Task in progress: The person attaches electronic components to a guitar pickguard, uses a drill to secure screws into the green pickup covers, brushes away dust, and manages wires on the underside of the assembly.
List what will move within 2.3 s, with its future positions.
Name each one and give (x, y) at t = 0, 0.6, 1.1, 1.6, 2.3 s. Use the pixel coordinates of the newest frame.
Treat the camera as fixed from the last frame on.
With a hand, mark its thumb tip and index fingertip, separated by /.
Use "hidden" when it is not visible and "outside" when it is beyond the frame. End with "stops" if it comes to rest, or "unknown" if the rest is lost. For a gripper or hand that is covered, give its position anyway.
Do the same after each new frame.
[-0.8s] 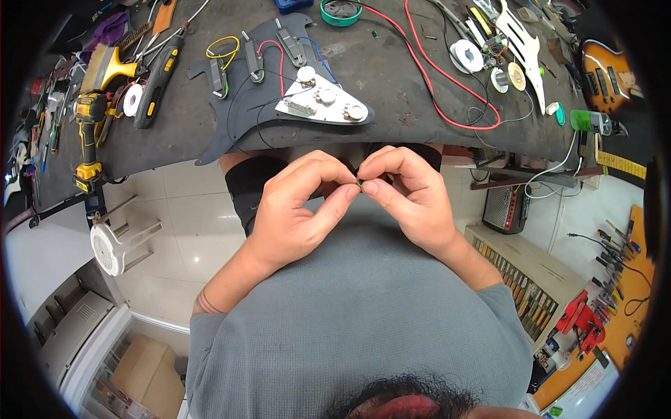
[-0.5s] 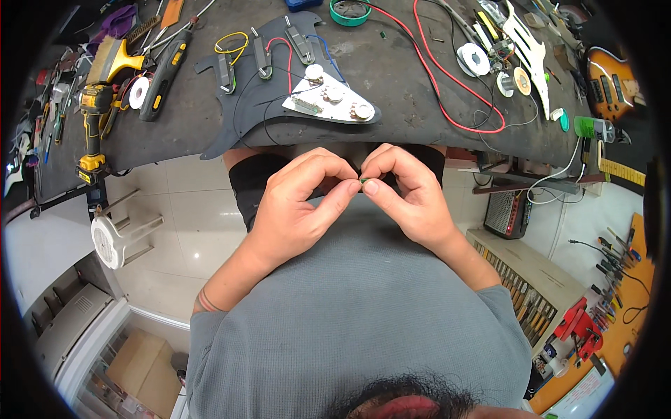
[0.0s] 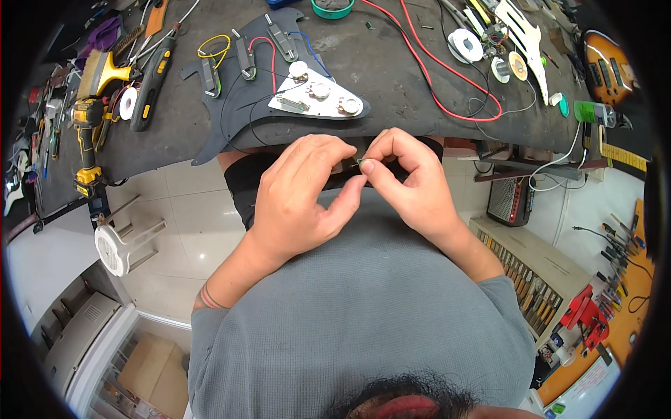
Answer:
small green capacitor: (361, 162) (359, 160) (358, 131) (349, 125) (355, 134)
left hand: (352, 167)/(350, 159) (352, 170)/(351, 159) (348, 137)/(350, 137) (343, 130)/(346, 131) (349, 145)/(345, 144)
right hand: (365, 165)/(370, 165) (369, 165)/(378, 163) (364, 133)/(366, 129) (358, 133)/(356, 119) (362, 137)/(359, 130)

